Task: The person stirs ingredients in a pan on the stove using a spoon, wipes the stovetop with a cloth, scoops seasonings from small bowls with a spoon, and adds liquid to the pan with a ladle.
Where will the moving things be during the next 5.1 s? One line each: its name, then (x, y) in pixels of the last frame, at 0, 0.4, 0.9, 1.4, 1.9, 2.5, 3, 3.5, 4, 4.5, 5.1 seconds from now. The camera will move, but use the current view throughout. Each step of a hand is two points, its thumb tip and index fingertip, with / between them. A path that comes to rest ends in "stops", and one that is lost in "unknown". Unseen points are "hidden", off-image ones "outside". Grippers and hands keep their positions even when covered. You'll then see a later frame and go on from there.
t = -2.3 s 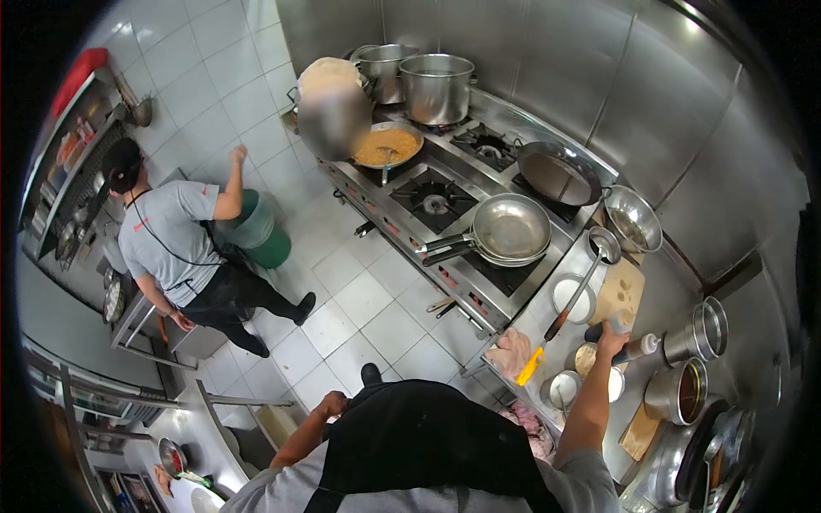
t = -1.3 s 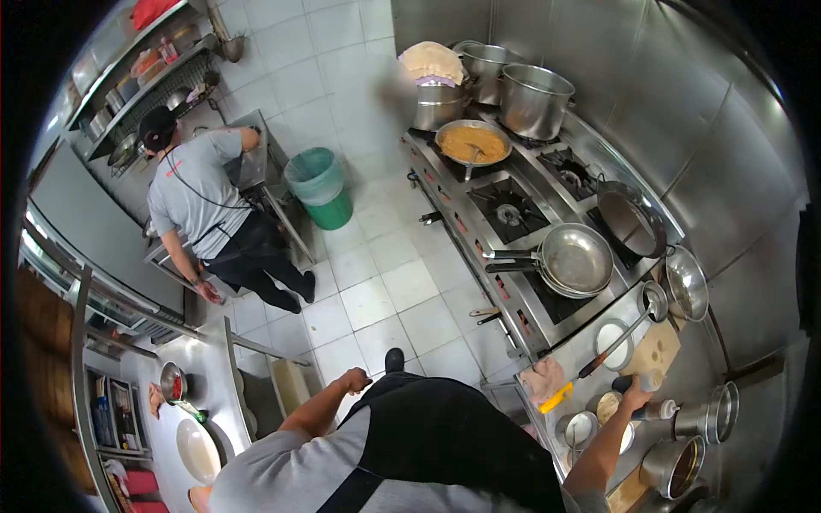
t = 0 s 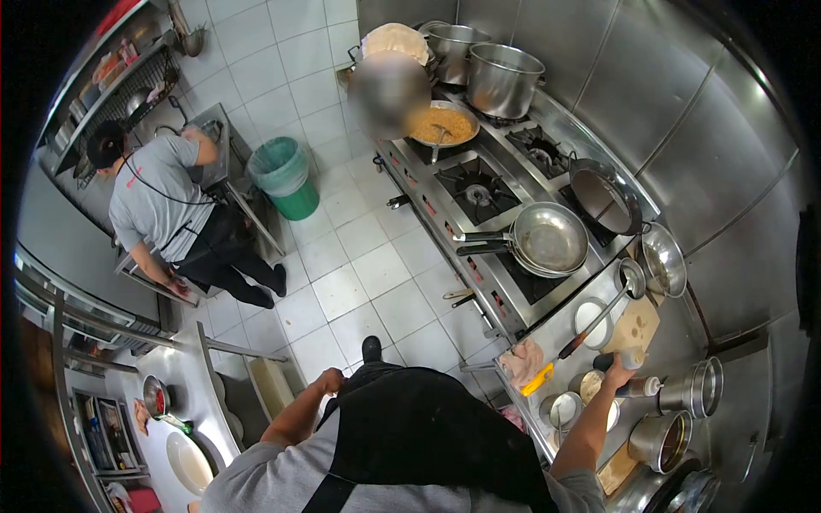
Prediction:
left hand: (341, 385)/(343, 383) (340, 385)/(344, 382) (350, 378)/(343, 384) (349, 380)/(344, 382) (350, 375)/(342, 383) (342, 379)/(344, 377) (343, 378)/(341, 375) (346, 373)/(341, 372) (351, 374)/(344, 375) (346, 376)/(351, 372) (354, 360)/(349, 359)
right hand: (617, 352)/(634, 357) (618, 351)/(633, 357) (617, 352)/(631, 355) (618, 351)/(632, 358) (616, 349)/(631, 357) (617, 353)/(634, 359) (614, 355)/(632, 367) (615, 354)/(631, 365) (615, 352)/(634, 362) (619, 354)/(628, 352) (599, 330)/(603, 317)

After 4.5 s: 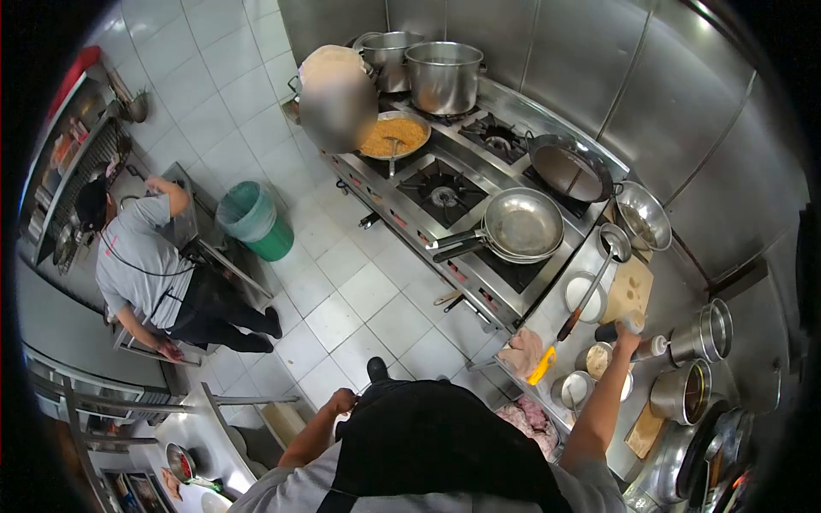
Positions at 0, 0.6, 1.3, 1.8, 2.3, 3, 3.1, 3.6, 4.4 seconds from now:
left hand: (355, 404)/(358, 398) (359, 386)/(354, 386) (357, 404)/(359, 404) (351, 425)/(357, 421) (360, 406)/(358, 408) (368, 226)/(374, 227) (375, 191)/(377, 196) (406, 184)/(405, 179) (526, 303)/(532, 302)
right hand: (618, 321)/(627, 317) (586, 309)/(588, 295) (461, 375)/(460, 356) (438, 384)/(436, 366) (482, 368)/(484, 351) (440, 300)/(445, 293) (437, 285)/(443, 282) (563, 398)/(552, 403) (569, 409)/(561, 412)

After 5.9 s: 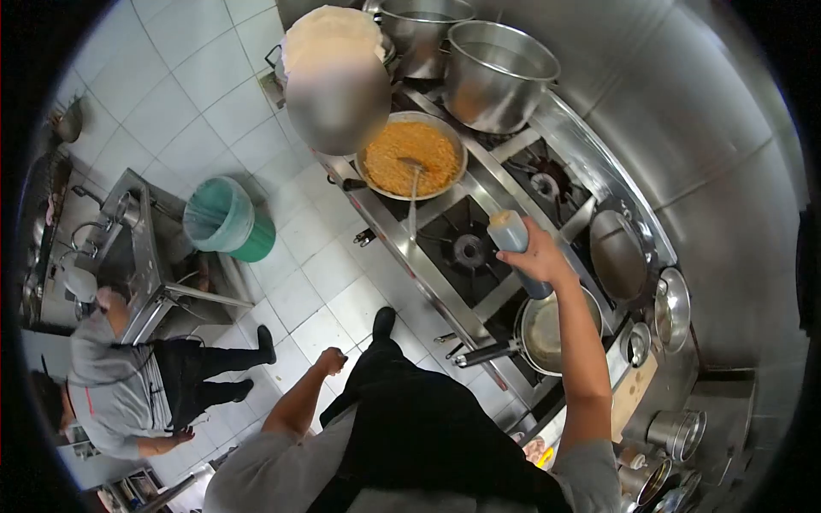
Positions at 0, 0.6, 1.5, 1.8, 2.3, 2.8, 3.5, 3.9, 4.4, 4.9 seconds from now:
squeeze bottle of dark sauce with yellowish top: (518, 250) (437, 161) (459, 156) (446, 154) (477, 172) (459, 175) (592, 362) (638, 452) (618, 442) (618, 442)
left hand: (346, 358)/(343, 362) (320, 347)/(316, 348) (315, 323)/(314, 326) (311, 333)/(309, 335) (309, 312)/(306, 313) (318, 304)/(316, 306) (357, 310)/(351, 310) (390, 359)/(384, 358) (413, 378)/(406, 374) (427, 376)/(421, 372)
right hand: (503, 257)/(515, 223) (439, 174)/(456, 156) (453, 169)/(476, 156) (444, 168)/(467, 154) (469, 182)/(493, 174) (453, 191)/(476, 181) (584, 362)/(611, 345) (637, 447)/(649, 451) (619, 458)/(626, 466) (559, 505)/(558, 501)

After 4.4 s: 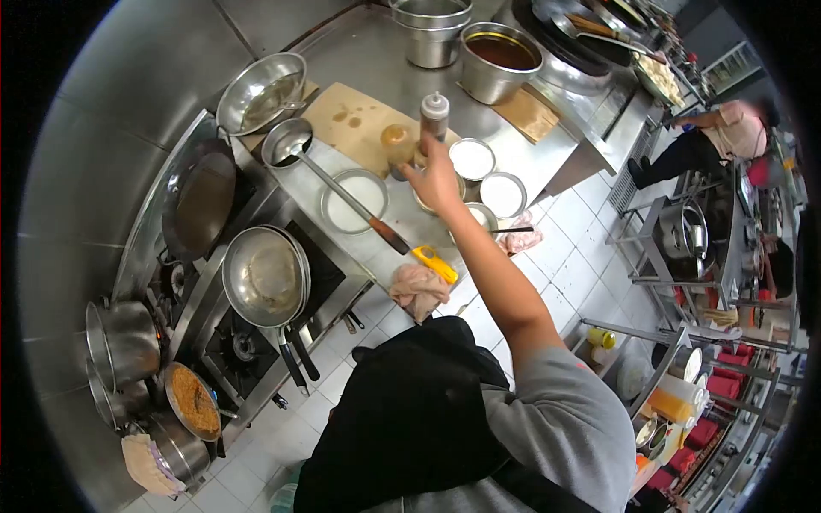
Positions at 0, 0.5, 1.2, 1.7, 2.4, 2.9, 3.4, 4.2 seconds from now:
small metal seasoning spoon: (509, 231) (488, 228) (529, 208) (513, 212) (519, 211) (530, 216) (406, 221) (168, 415)
left hand: (351, 399)/(351, 403) (346, 389)/(346, 391) (343, 384)/(342, 386) (342, 385)/(340, 386) (343, 385)/(342, 385) (345, 385)/(343, 383) (347, 408)/(346, 408) (354, 472)/(358, 474)
right hand: (407, 162)/(426, 141) (504, 228)/(501, 224) (552, 221)/(544, 218) (532, 225)/(527, 223) (542, 222)/(533, 220) (558, 226)/(548, 223) (441, 218)/(431, 216) (159, 405)/(165, 404)

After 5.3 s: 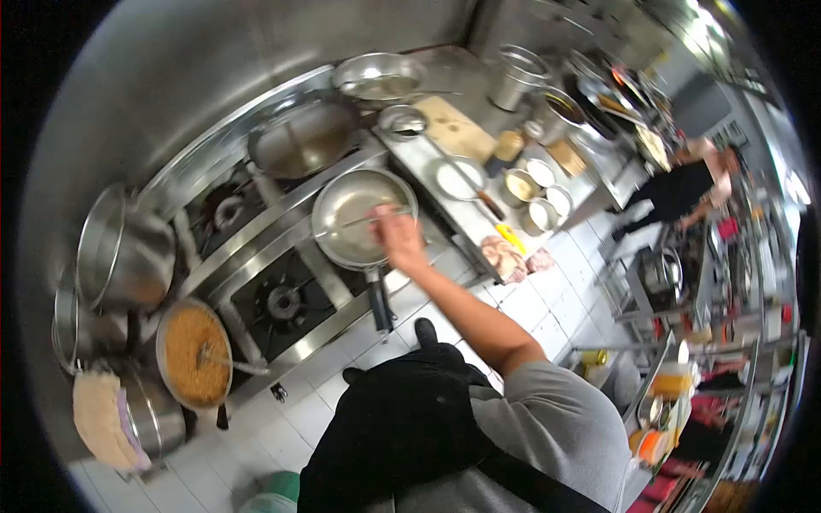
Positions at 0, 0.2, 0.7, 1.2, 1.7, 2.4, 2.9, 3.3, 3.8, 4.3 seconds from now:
small metal seasoning spoon: (357, 222) (576, 188) (565, 212) (567, 216) (567, 216) (567, 216) hidden hidden hidden hidden
long metal stirring spoon: (231, 364) (231, 364) (231, 364) (231, 364) (231, 364) (231, 364) (231, 364) (231, 364) (221, 363) (184, 318)
left hand: (346, 428)/(345, 430) (356, 404)/(354, 407) (419, 342)/(411, 343) (469, 351)/(462, 346) (502, 391)/(497, 381) (544, 419)/(540, 414) (497, 423)/(488, 418) (331, 427)/(337, 428) (216, 423)/(226, 423) (216, 410)/(228, 419)
right hand: (382, 208)/(368, 219) (588, 193)/(578, 193) (571, 211)/(560, 213) (504, 385)/(504, 376) (547, 422)/(541, 423) (579, 483)/(588, 485) (569, 481)/(587, 482) (475, 411)/(477, 402) (252, 377)/(241, 360) (203, 323)/(192, 313)

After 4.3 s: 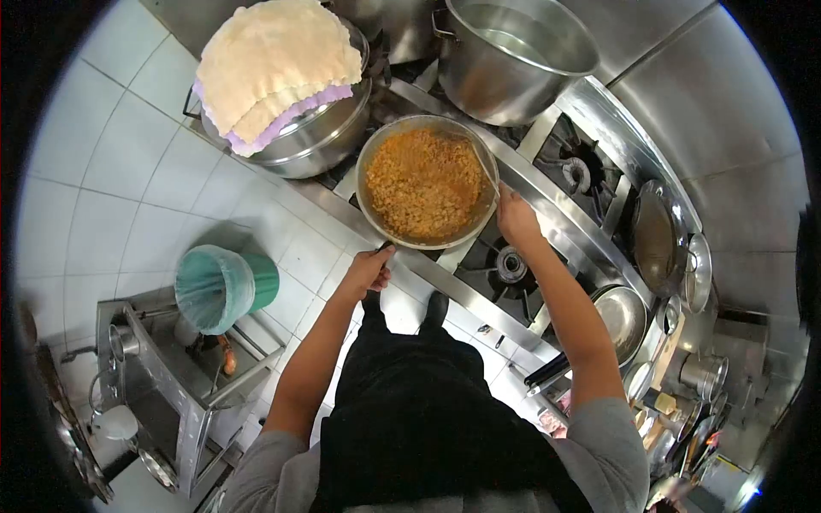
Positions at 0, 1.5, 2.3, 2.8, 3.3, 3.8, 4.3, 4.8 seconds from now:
long metal stirring spoon: (485, 171) (485, 193) (442, 170) (421, 158) (401, 176) (476, 162) (441, 225) (433, 235)
left hand: (392, 247)/(387, 266) (390, 251)/(388, 257) (370, 240)/(363, 246) (369, 242)/(363, 248) (371, 240)/(366, 248) stops
right hand: (497, 206)/(501, 187) (484, 240)/(491, 223) (454, 214)/(454, 196) (449, 192)/(443, 173) (431, 214)/(433, 192) (498, 200)/(503, 186) (449, 244)/(438, 247) (455, 270)/(457, 258)

